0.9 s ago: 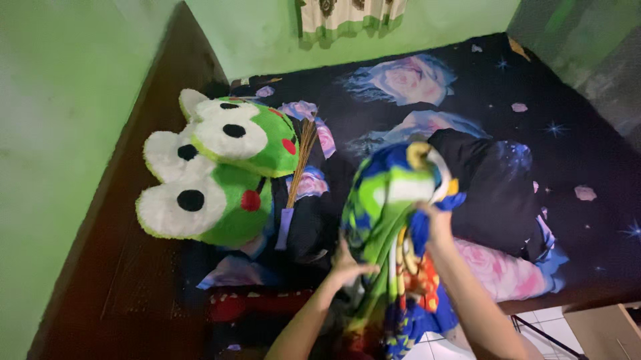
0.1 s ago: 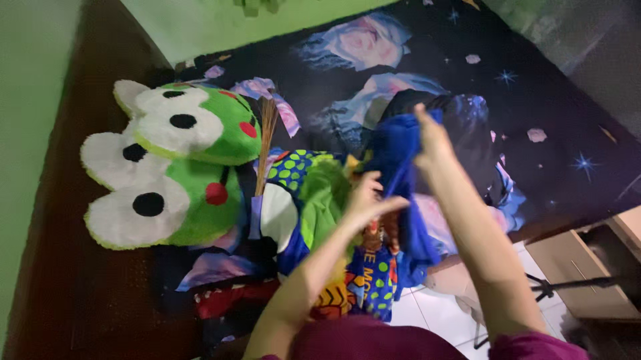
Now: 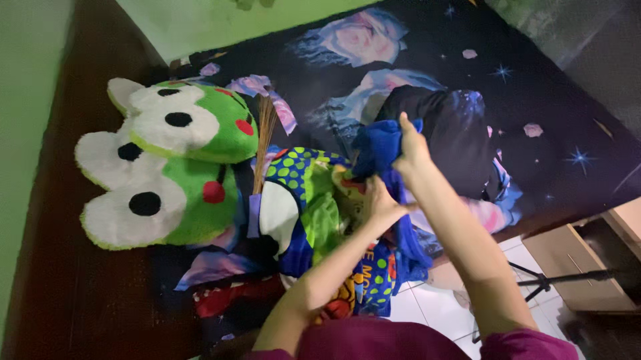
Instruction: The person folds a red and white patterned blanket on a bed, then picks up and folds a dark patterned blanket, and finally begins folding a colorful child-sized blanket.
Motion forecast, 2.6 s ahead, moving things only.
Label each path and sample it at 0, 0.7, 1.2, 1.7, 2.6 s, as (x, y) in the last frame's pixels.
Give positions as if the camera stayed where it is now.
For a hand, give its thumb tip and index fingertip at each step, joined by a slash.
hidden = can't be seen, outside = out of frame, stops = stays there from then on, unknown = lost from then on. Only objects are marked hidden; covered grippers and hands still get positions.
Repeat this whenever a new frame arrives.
colorful cartoon blanket: (351, 220) (345, 220) (357, 217) (365, 216) (352, 235)
left hand: (414, 200)/(376, 172) (377, 166)/(373, 155) (395, 153)/(391, 145) (396, 129)/(393, 123) (326, 194)/(322, 196)
right hand: (406, 113)/(384, 124) (388, 219)/(391, 199) (420, 223)/(429, 214) (416, 230)/(418, 222) (427, 220)/(425, 221)

